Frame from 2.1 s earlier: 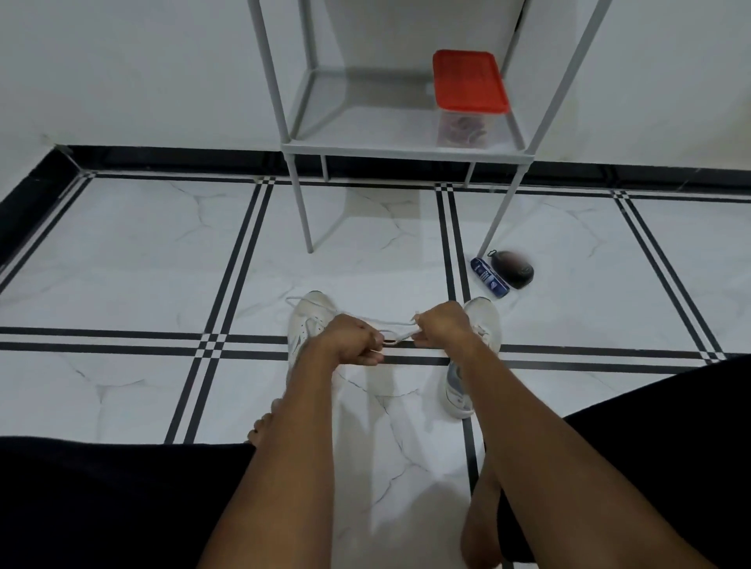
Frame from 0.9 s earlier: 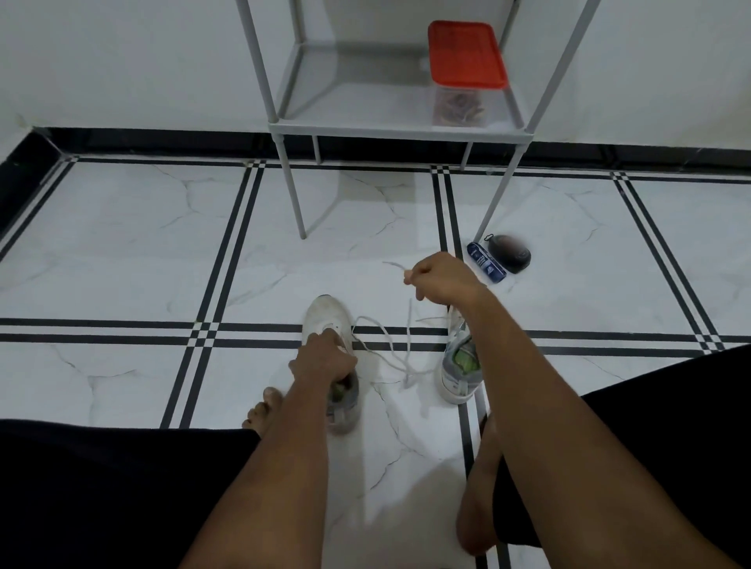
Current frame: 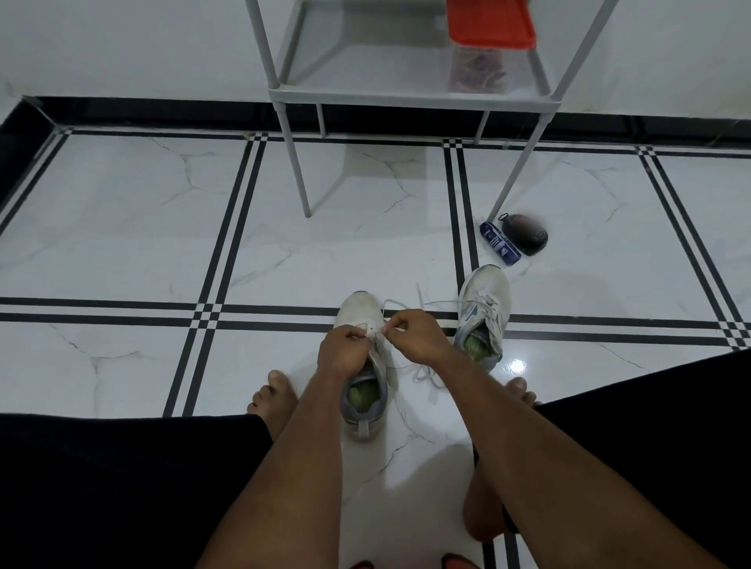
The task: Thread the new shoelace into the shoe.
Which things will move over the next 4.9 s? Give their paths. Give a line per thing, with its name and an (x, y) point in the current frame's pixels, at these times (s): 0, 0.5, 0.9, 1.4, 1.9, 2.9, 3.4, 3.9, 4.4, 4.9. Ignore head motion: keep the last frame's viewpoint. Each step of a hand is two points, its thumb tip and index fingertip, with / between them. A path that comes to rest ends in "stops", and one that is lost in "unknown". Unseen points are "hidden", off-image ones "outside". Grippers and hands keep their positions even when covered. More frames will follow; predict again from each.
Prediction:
white sneaker: (363, 364) (364, 365) (365, 365) (366, 367) (368, 367) (381, 365) (389, 364) stops
white shoelace: (405, 340) (406, 342) (407, 341) (400, 333) (399, 332) (401, 323) (408, 330) (388, 319) (424, 335) (393, 332)
left hand: (370, 338)/(368, 334) (368, 335)/(372, 335) (376, 338)/(368, 344) (381, 343)/(375, 336) (381, 346)/(378, 336) (376, 336)/(382, 331) (381, 328)/(377, 331) (362, 305)/(367, 306) (401, 337)/(377, 326) (380, 335)/(378, 336)
right hand: (385, 329)/(387, 335) (386, 330)/(388, 335) (387, 328)/(388, 334) (389, 333)/(390, 335) (392, 336)/(390, 336) (395, 354)/(407, 364) (410, 354)/(420, 363) (399, 334)/(408, 308) (439, 284)/(432, 285) (397, 337)/(398, 346)

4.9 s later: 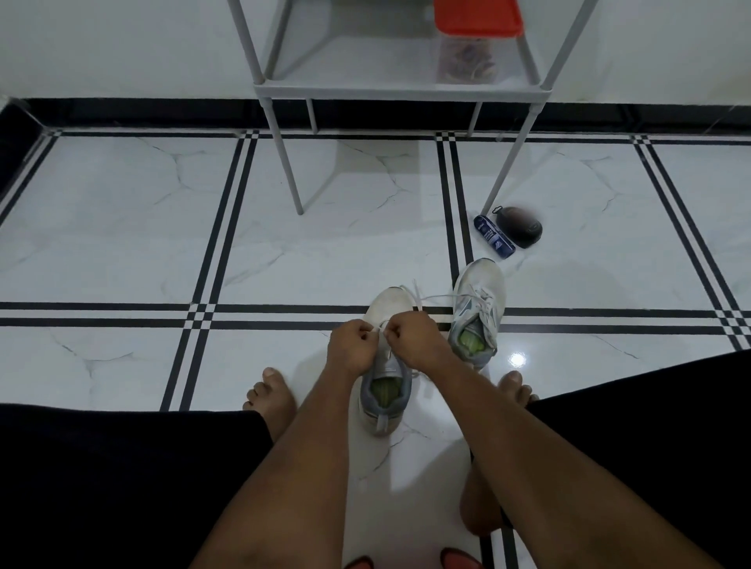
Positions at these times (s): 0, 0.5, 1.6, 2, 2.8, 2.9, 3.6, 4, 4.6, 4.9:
white shoelace: (387, 328) (385, 331) (386, 332) (386, 331) (375, 329) stops
left hand: (374, 332)/(372, 332) (372, 335)/(371, 331) (353, 318)/(354, 320) (368, 326)/(363, 333) (334, 295)/(339, 293) (324, 283)/(328, 284) (330, 293)/(318, 293) (373, 318)/(366, 340) (351, 328)/(355, 329) (350, 327)/(352, 327)
right hand: (392, 333)/(392, 343) (393, 338)/(397, 348) (382, 357)/(408, 340) (379, 354)/(400, 345) (374, 358)/(397, 348) stops

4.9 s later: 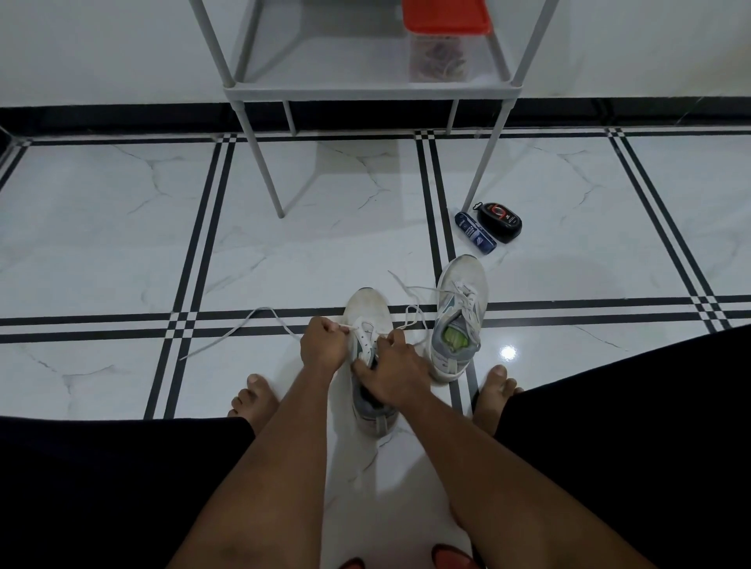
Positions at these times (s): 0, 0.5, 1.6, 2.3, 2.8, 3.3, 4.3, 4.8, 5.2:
white sneaker: (371, 360) (372, 360) (363, 420) stops
white shoelace: (354, 330) (368, 331) (370, 250) (379, 207) (378, 149) (372, 135) (369, 124) (372, 186) (373, 292)
left hand: (333, 329)/(335, 329) (359, 322)/(343, 328) (338, 142)/(361, 165) (348, 60)/(365, 80) outside outside outside outside (325, 204)/(320, 196)
right hand: (356, 358)/(381, 347) (382, 323)/(379, 340) (388, 169)/(382, 188) (424, 39)/(400, 67) outside outside outside outside/(396, 6) (386, 234)/(388, 247)

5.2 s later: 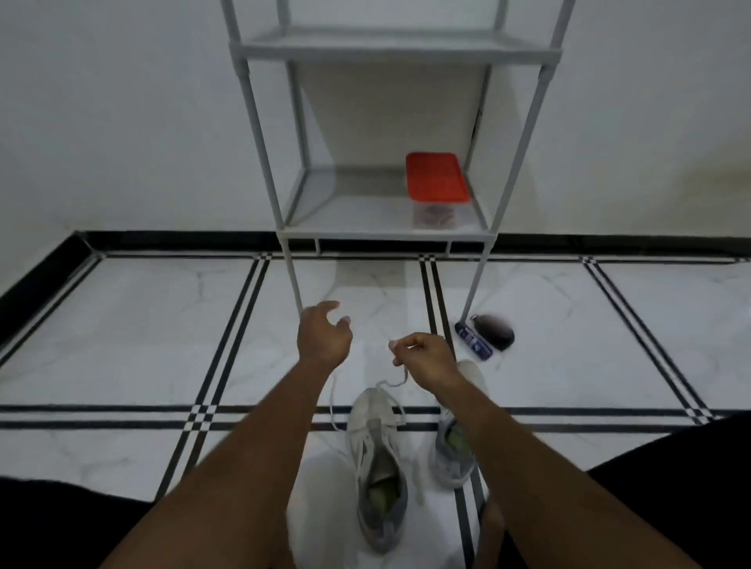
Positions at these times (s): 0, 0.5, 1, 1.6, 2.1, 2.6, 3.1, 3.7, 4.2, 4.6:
white sneaker: (378, 467) (374, 451) (372, 456) (372, 456) (372, 457) (377, 454) (376, 454) (380, 453) (381, 459) (387, 460)
white shoelace: (381, 393) (370, 432) (364, 436) (364, 434) (364, 435) (355, 430) (358, 429) (366, 432) (360, 425) (361, 429)
left hand: (345, 319)/(342, 312) (379, 451)/(366, 447) (360, 450)/(364, 451) (356, 447)/(361, 449) (356, 448)/(359, 450) (347, 376)/(341, 391) (349, 377)/(337, 398) (369, 439)/(360, 440) (342, 414)/(318, 394) (349, 456)/(350, 464)
right hand: (393, 343)/(395, 354) (387, 432)/(384, 439) (371, 444)/(374, 455) (374, 439)/(375, 445) (373, 442)/(373, 446) (363, 470)/(401, 443) (367, 467)/(393, 456) (368, 468)/(393, 458) (365, 467)/(392, 455) (379, 452)/(394, 455)

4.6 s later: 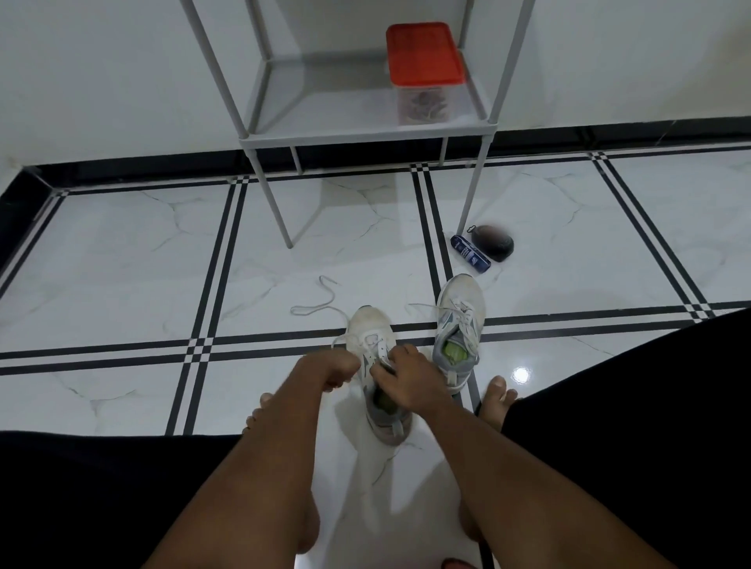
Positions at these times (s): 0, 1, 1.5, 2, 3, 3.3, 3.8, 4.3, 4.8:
white shoelace: (357, 345) (372, 337) (367, 337) (369, 335) (371, 343) (376, 331) (377, 340) (377, 323) (380, 332)
left hand: (346, 371)/(348, 378) (379, 346)/(383, 343) (379, 344)/(376, 330) (377, 342)/(377, 332) (371, 353)/(366, 363) (375, 354)/(368, 361) (375, 355)/(366, 365) (359, 331)/(359, 348) (383, 283)/(392, 281)
right hand: (375, 365)/(392, 366) (403, 355)/(410, 371) (403, 356)/(409, 373) (396, 345)/(399, 364) (380, 347)/(394, 365) (385, 294)/(382, 297) (384, 345)/(388, 356) (366, 274)/(364, 286) (392, 251)/(392, 279)

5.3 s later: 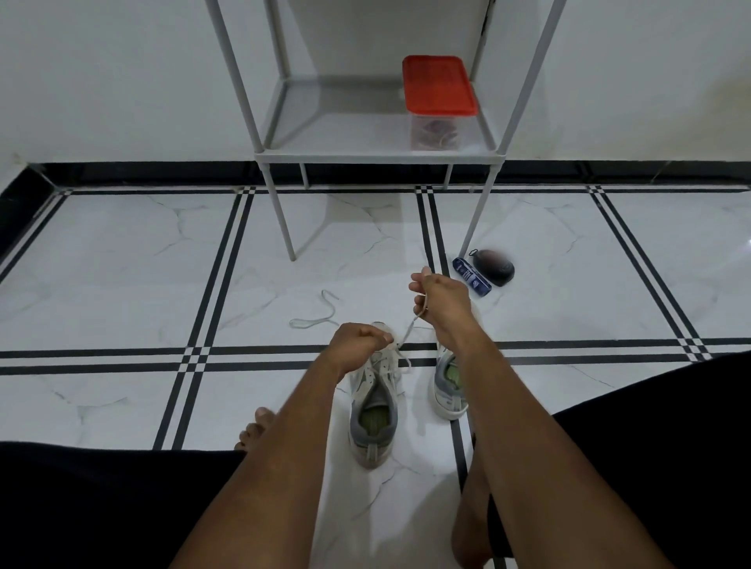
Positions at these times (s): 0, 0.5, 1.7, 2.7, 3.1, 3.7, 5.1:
white sneaker: (374, 395) (372, 393) (372, 394) (372, 394) (370, 391) (368, 376) (368, 374)
white shoelace: (397, 346) (374, 357) (363, 362) (362, 364) (359, 363) (361, 357) (361, 354)
left hand: (385, 342)/(389, 342) (352, 389)/(357, 390) (353, 387)/(359, 386) (356, 383)/(363, 385) (350, 382)/(355, 388) (347, 355)/(342, 363) (361, 367)/(364, 370)
right hand: (424, 272)/(413, 280) (387, 353)/(382, 353) (368, 365)/(371, 375) (379, 383)/(381, 384) (365, 383)/(381, 355) (352, 407)/(395, 383) (352, 403)/(386, 380)

